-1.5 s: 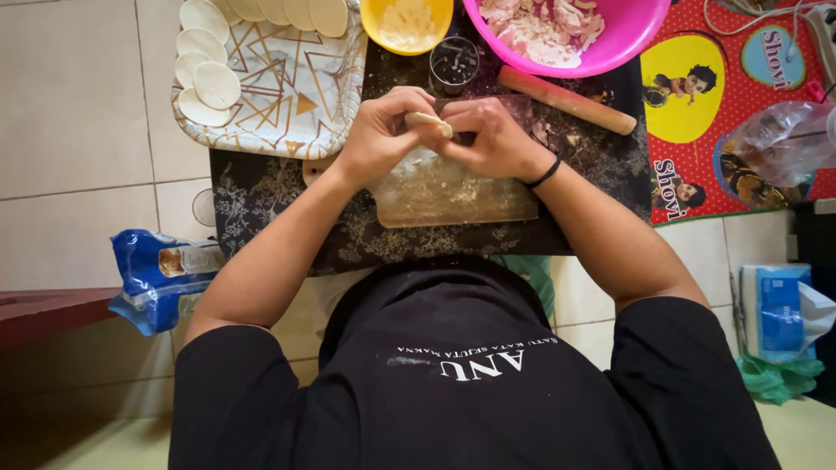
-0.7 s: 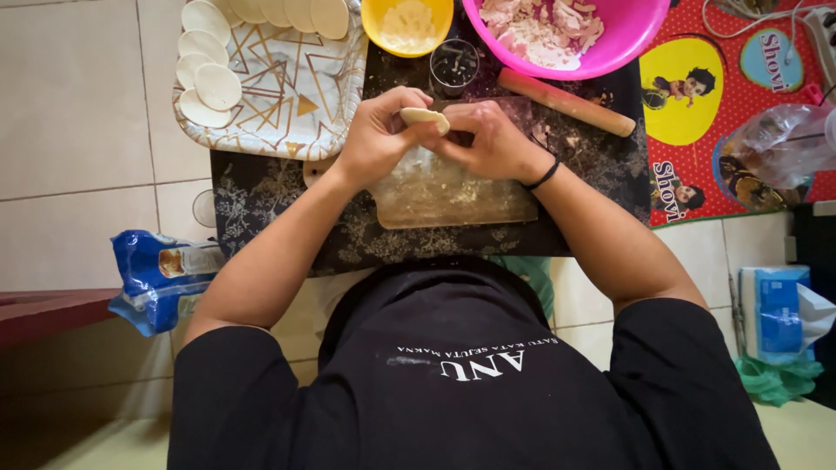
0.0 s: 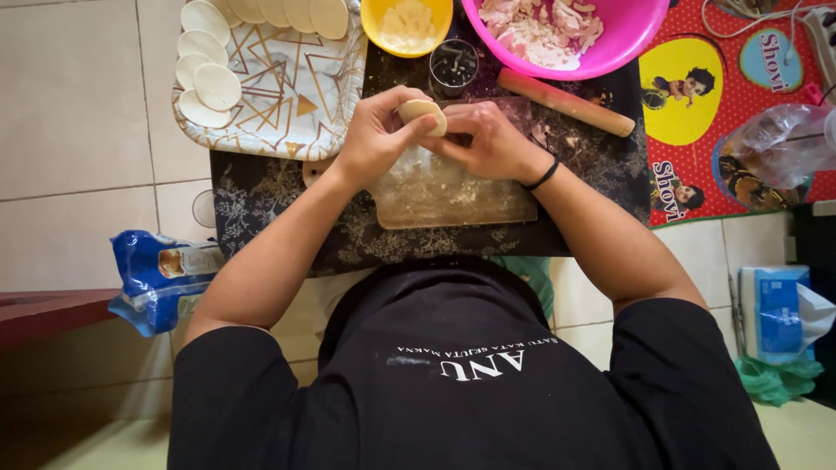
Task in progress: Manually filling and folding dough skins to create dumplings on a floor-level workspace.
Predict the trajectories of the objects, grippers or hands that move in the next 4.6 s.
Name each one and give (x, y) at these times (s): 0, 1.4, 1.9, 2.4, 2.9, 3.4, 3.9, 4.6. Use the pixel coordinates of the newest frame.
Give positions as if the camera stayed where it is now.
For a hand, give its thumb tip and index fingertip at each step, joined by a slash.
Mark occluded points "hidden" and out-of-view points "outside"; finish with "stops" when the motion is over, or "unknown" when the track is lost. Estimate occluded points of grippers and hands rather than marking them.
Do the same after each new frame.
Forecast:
right hand: (418, 144)/(445, 151) (428, 144)/(431, 150) (429, 145)/(425, 147) (429, 146)/(427, 149) (430, 144)/(420, 145) (426, 140)/(434, 150) stops

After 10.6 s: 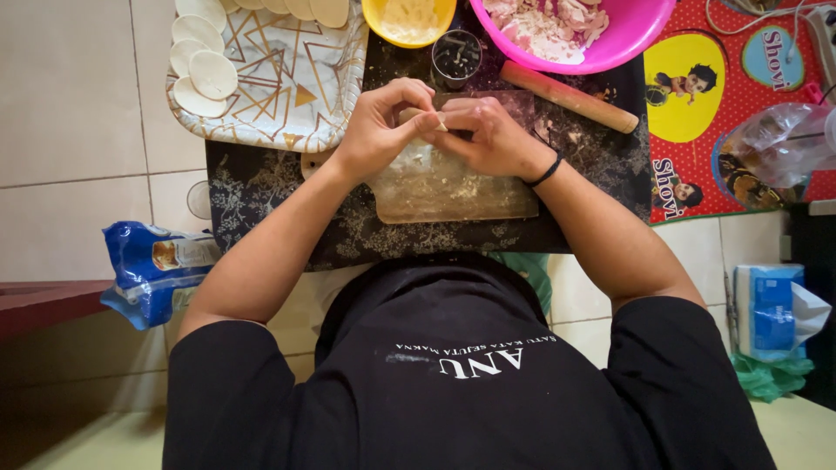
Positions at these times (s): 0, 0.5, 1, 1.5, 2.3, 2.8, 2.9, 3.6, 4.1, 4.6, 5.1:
left hand: (440, 123)/(432, 118) (442, 125)/(438, 117) (436, 109)/(432, 102) (441, 114)/(440, 103) (433, 115)/(427, 105) (428, 115)/(425, 105) (433, 114)/(429, 100) (436, 116)/(427, 115) (429, 115)/(426, 111) (430, 116)/(425, 110) (433, 120)/(429, 116)
right hand: (428, 140)/(421, 138) (426, 137)/(428, 141) (467, 108)/(461, 98) outside (431, 169)/(435, 136) (421, 135)/(437, 138) (424, 127)/(432, 136) (429, 140)/(420, 143) (426, 138)/(415, 137) (423, 140)/(426, 148) (423, 141)/(425, 145)

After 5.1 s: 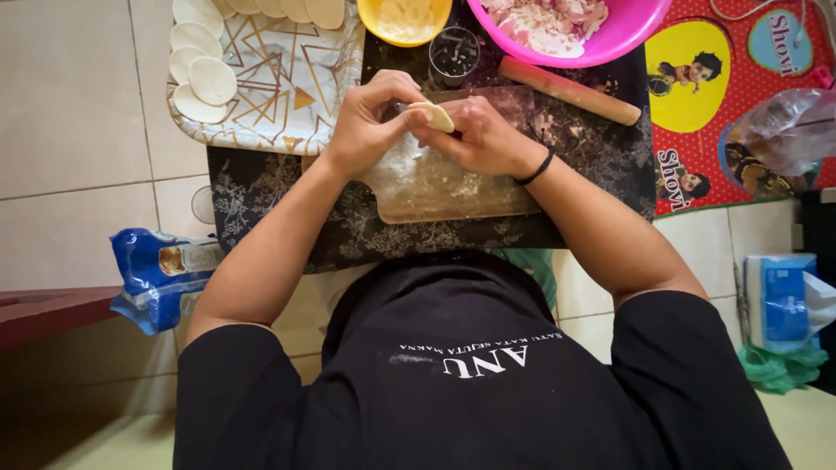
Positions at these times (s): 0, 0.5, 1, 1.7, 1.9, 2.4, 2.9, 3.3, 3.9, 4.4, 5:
round dumpling dough skin: (431, 115) (432, 115) (432, 115) (424, 113) (421, 114) stops

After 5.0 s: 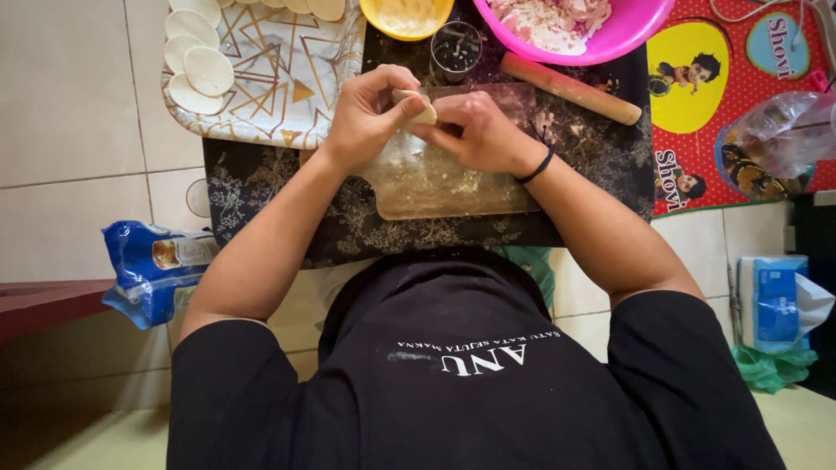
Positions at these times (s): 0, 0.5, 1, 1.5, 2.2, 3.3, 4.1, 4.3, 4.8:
right hand: (421, 136)/(421, 136) (419, 136)/(421, 135) (423, 134)/(411, 129) (424, 135)/(411, 127) (424, 139)/(409, 126) (422, 135)/(406, 123) (423, 134)/(415, 134) (423, 133)/(421, 139) (422, 132)/(413, 131)

